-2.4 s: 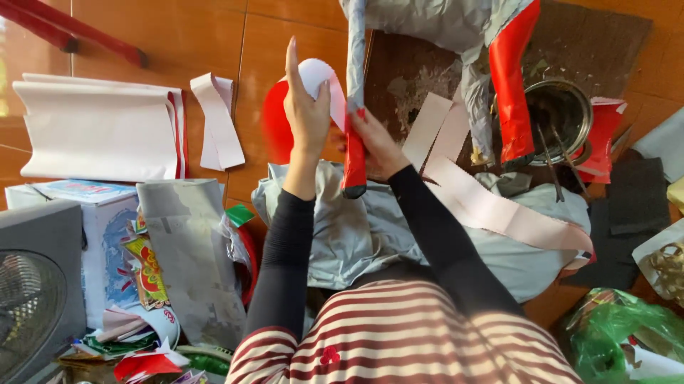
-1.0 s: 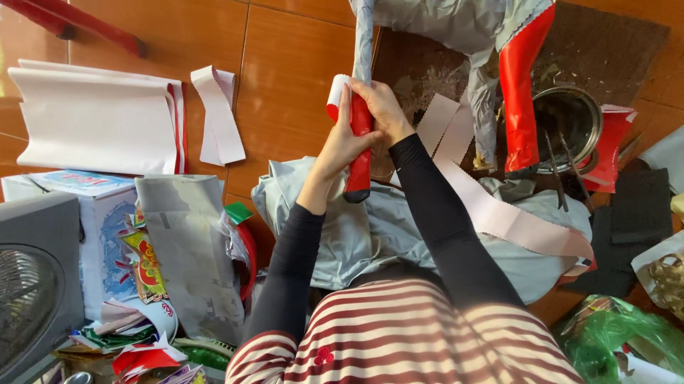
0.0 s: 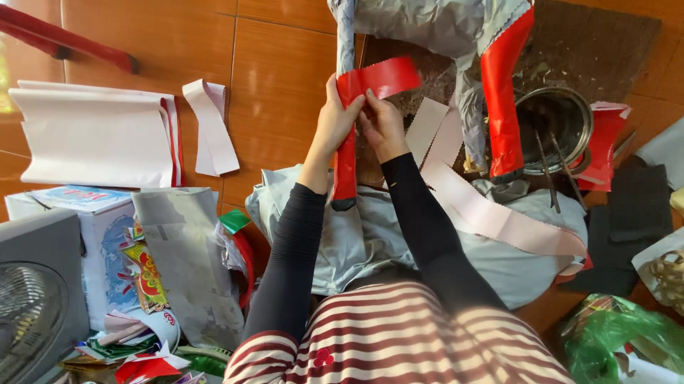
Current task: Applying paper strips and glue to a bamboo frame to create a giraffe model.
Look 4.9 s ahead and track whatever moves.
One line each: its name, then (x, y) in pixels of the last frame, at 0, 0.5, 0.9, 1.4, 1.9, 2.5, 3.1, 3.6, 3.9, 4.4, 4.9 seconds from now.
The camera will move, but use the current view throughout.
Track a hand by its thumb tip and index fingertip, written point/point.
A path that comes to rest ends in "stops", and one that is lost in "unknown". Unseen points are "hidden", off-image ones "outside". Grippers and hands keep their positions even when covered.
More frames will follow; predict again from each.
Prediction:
paper-covered bamboo giraffe frame: (427, 30) (440, 21) (439, 16) outside outside (405, 7) (394, 35) (395, 36) (394, 25) (403, 11) outside
short red paper strip: (379, 80) (327, 79) (333, 51) (319, 31) (316, 34) (326, 35) (321, 65) (324, 64) (330, 61) (349, 60) (333, 54)
glue brush stick: (566, 171) (566, 171) (566, 171) (553, 106) (467, 150) (523, 120) (345, 92) (466, 105) (520, 159) (542, 171) (542, 171)
long red and white paper strip: (500, 222) (500, 222) (500, 222) (500, 222) (505, 207) (502, 219) stops
left hand: (361, 97)/(335, 71) (369, 113)/(340, 67) (341, 63)/(292, 24) (316, 36)/(317, 18) (315, 34)/(316, 18) (327, 40)/(327, 28) (320, 73)/(319, 45) (325, 83)/(323, 44) (334, 57)/(321, 24) (311, 35)/(321, 18) (344, 66)/(325, 53)
right hand: (372, 89)/(366, 93) (348, 57)/(340, 73) (351, 46)/(335, 59) (541, 124)/(542, 116) (475, 165)/(485, 149) (502, 159)/(497, 157) (377, 125)/(370, 111) (471, 129)/(474, 111) (535, 172)/(542, 165) (349, 70)/(348, 78) (360, 65)/(360, 63)

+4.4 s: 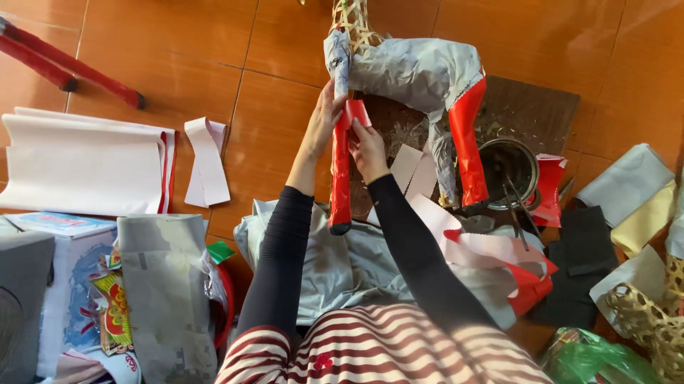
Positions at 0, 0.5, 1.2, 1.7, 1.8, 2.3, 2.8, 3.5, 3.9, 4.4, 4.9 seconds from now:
paper-covered bamboo giraffe frame: (404, 77) (402, 67) (408, 87) (410, 114) (410, 117) (413, 117) (378, 99) (325, 92) (319, 82) (403, 177) (403, 177)
short red paper strip: (355, 113) (341, 107) hidden hidden hidden hidden hidden hidden hidden hidden hidden
black paper sheet: (586, 240) (586, 240) (586, 240) (586, 240) (586, 240) (586, 240) (586, 240) (586, 240) (610, 225) (474, 234) (410, 267)
left hand: (324, 90)/(333, 78) (350, 117)/(334, 105) (315, 188)/(306, 172) (333, 223)/(330, 213) (337, 224)/(336, 219) (344, 230)/(338, 227) (297, 235)/(306, 217) (338, 191)/(349, 191) (328, 214)/(340, 207) (410, 271)/(407, 218) (383, 262)/(384, 253)
right hand: (354, 121)/(352, 127) (364, 118)/(364, 116) (345, 114)/(338, 119) (341, 202)/(342, 188) (339, 202)/(341, 189) (350, 191)/(350, 173) (428, 222)/(407, 181) (634, 254)/(635, 254) (613, 259)/(608, 266) (460, 282)/(464, 278) (432, 268)/(428, 249)

